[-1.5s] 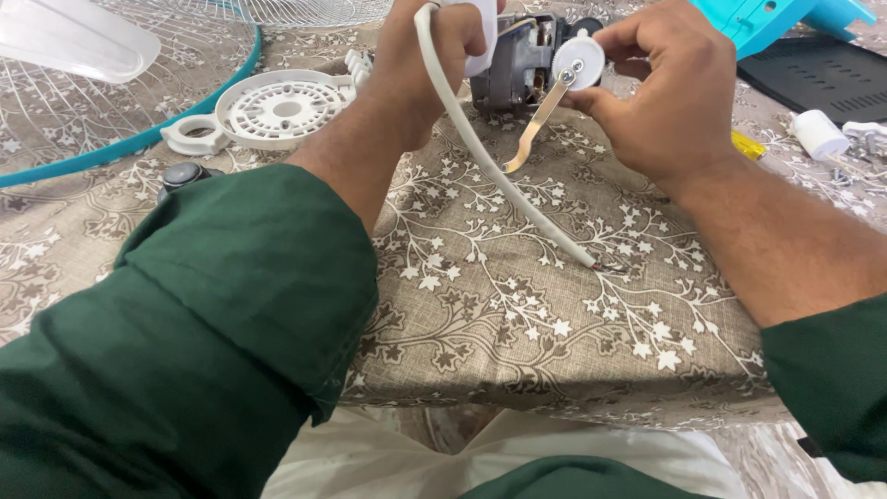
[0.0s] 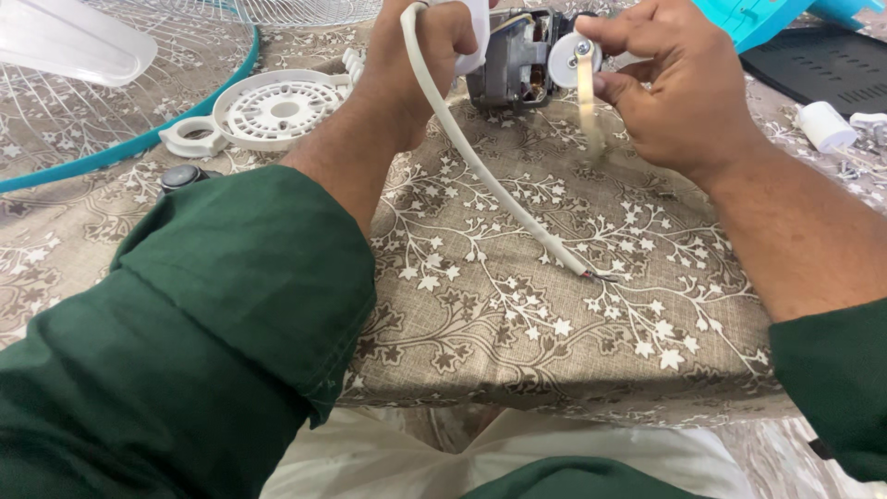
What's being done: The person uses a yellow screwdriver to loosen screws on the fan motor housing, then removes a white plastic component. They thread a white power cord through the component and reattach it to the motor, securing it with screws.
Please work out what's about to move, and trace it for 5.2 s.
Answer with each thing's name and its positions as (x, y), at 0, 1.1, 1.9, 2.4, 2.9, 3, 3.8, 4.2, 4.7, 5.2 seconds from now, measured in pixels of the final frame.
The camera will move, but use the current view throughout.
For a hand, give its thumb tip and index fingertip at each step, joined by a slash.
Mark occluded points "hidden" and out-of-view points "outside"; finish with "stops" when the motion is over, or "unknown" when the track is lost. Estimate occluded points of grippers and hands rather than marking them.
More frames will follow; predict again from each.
grey metal fan motor: (521, 60) (524, 59) (523, 58) (533, 78) (528, 82) (528, 77) (531, 79) stops
white plastic neck bracket: (468, 30) (463, 28) (417, 71) (430, 67) (426, 65) (415, 73) (415, 72) (415, 79) (414, 90) (417, 91)
white power cord: (475, 165) (470, 162) (458, 209) (356, 243) (327, 235) (339, 249) (349, 261) (365, 252) (332, 254) (323, 258)
brass link arm with white crank wheel: (585, 83) (570, 82) (533, 80) (526, 115) (514, 122) (510, 126) (526, 121) (529, 120) (523, 128) (528, 121)
left hand: (464, 40)/(467, 39) (458, 25)/(445, 41) (442, 52)/(427, 53) (456, 97)/(433, 21) (444, 106)/(441, 50) (444, 100)/(456, 90) (441, 92)/(452, 95) (430, 57)/(453, 91) (413, 67)/(447, 95) (424, 72)/(460, 93)
right hand: (591, 86)/(584, 33) (553, 130)/(566, 149) (523, 98)/(503, 92) (524, 114)/(510, 107) (527, 121)/(506, 115) (520, 126)/(498, 123) (580, 90)/(564, 128) (585, 100)/(563, 119) (592, 119)/(555, 138) (589, 110)/(565, 125)

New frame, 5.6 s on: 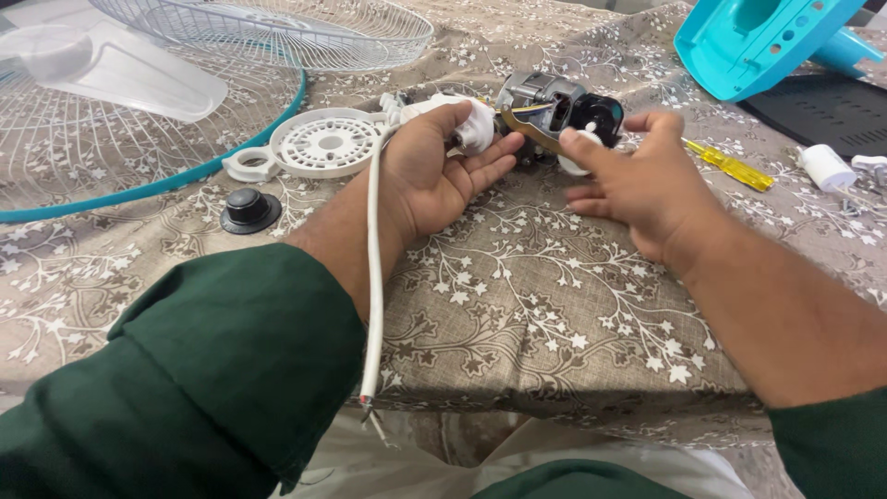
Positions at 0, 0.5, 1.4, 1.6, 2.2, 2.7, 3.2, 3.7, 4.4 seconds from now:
grey metal fan motor: (553, 112) (546, 102) (541, 105) stops
white plastic neck bracket: (453, 119) (454, 116) (470, 112) (481, 119) (508, 141) (501, 159) (503, 172) (500, 176) (503, 180)
white power cord: (376, 268) (381, 269) (388, 291) (398, 302) (453, 333) (450, 340) (450, 348) stops
brass link arm with white crank wheel: (547, 141) (540, 139) (551, 143) (559, 149) (577, 150) (580, 144) (581, 148) stops
left hand: (459, 103)/(490, 119) (471, 108)/(495, 120) (510, 130)/(512, 136) (526, 163)/(525, 139) (471, 118)/(531, 151) (492, 141)/(508, 153) (507, 158)/(526, 147) (504, 160)/(524, 149) (509, 162)/(526, 157)
right hand: (576, 137)/(617, 129) (539, 158)/(558, 131) (548, 156)/(556, 141) (546, 160)/(561, 146) (535, 161)/(554, 146) (531, 159)/(552, 147) (553, 161)/(549, 144) (547, 162)/(546, 148) (543, 167)/(542, 154)

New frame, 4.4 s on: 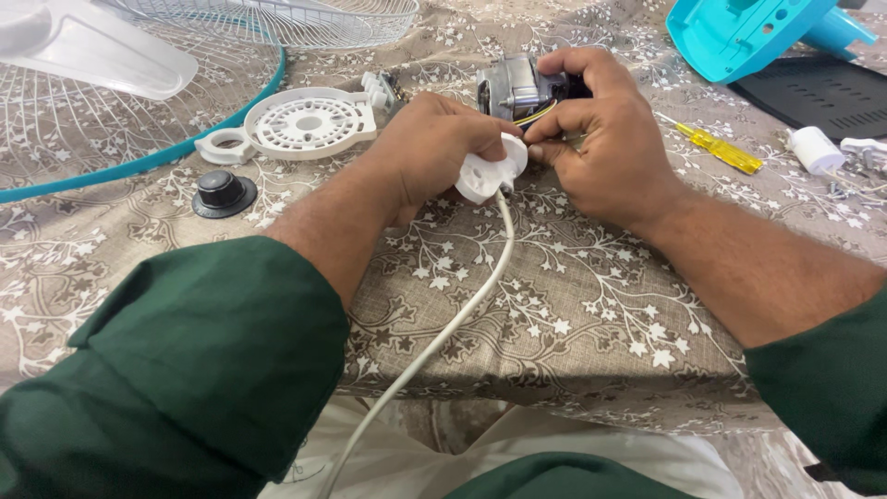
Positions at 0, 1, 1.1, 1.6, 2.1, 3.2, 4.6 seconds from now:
grey metal fan motor: (527, 89) (542, 100) (542, 100) (542, 100) (542, 100) (533, 93) (538, 93)
white plastic neck bracket: (492, 166) (497, 171) (496, 172) (503, 173) (514, 183) (517, 169) (516, 171)
white power cord: (437, 344) (453, 332) (452, 330) (446, 335) (452, 349) (454, 343) (458, 344)
small metal screw: hidden (661, 202) (661, 202) (620, 149) (534, 134) stops
left hand: (498, 147)/(516, 142) (494, 153)/(519, 149) (495, 153)/(518, 152) (500, 156)/(524, 145) (514, 158)/(526, 148) (518, 148)/(523, 144) (530, 160)/(484, 124)
right hand: (533, 154)/(532, 140) (707, 149)/(699, 137) (682, 192)/(673, 175) (621, 163)/(634, 162) (549, 142)/(547, 124) (555, 149)/(538, 128) (556, 148)/(545, 134)

